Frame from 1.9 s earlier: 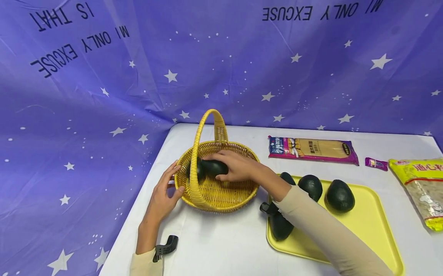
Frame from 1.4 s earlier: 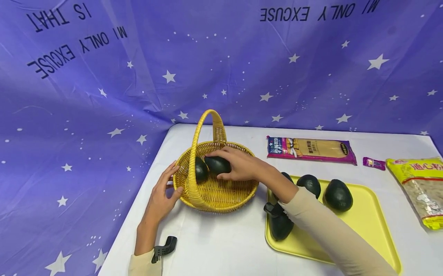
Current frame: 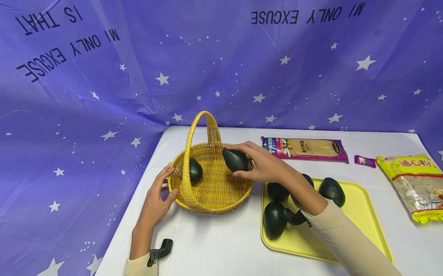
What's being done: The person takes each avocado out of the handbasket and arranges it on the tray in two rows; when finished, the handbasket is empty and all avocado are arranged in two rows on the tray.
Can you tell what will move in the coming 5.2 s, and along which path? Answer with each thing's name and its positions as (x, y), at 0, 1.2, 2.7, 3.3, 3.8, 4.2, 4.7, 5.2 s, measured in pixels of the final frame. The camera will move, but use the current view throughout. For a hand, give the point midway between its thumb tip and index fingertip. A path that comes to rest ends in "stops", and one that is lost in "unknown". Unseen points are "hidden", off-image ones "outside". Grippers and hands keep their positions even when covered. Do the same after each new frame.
dark green avocado: (235, 160) (270, 165) (297, 193) (302, 207) (306, 218) (307, 225) stops
right hand: (229, 162) (263, 166) (290, 194) (294, 206) (298, 217) (299, 224) stops

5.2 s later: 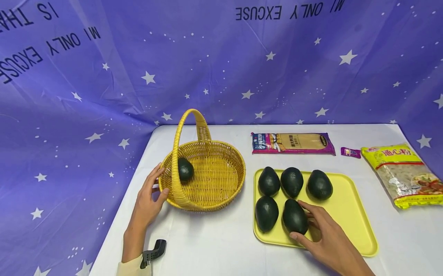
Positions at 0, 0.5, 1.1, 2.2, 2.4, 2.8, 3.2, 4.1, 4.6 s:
right hand: (292, 219) (294, 218) (298, 209) (277, 191) (269, 187) (252, 181) (239, 177) (218, 171) (205, 170)

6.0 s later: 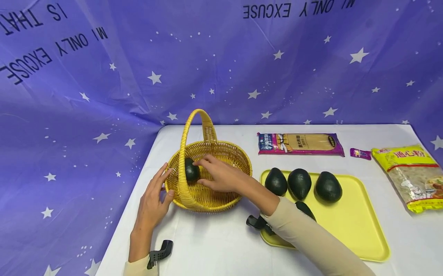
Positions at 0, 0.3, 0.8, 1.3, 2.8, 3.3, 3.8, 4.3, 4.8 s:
dark green avocado: (190, 170) (190, 170) (190, 173) (191, 172) (201, 169) (208, 166) (217, 164) (225, 164) (235, 165)
right hand: (194, 174) (190, 173) (185, 173) (183, 174) (195, 174) (203, 172) (211, 171) (219, 171) (230, 172)

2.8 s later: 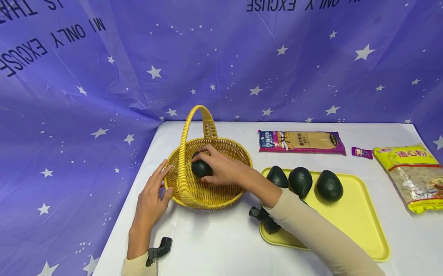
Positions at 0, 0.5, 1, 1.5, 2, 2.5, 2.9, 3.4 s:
dark green avocado: (201, 166) (209, 163) (218, 161) (226, 162) (236, 163) (248, 166) (258, 168) (270, 173)
right hand: (195, 172) (203, 169) (212, 168) (220, 169) (231, 170) (243, 172) (254, 175) (266, 180)

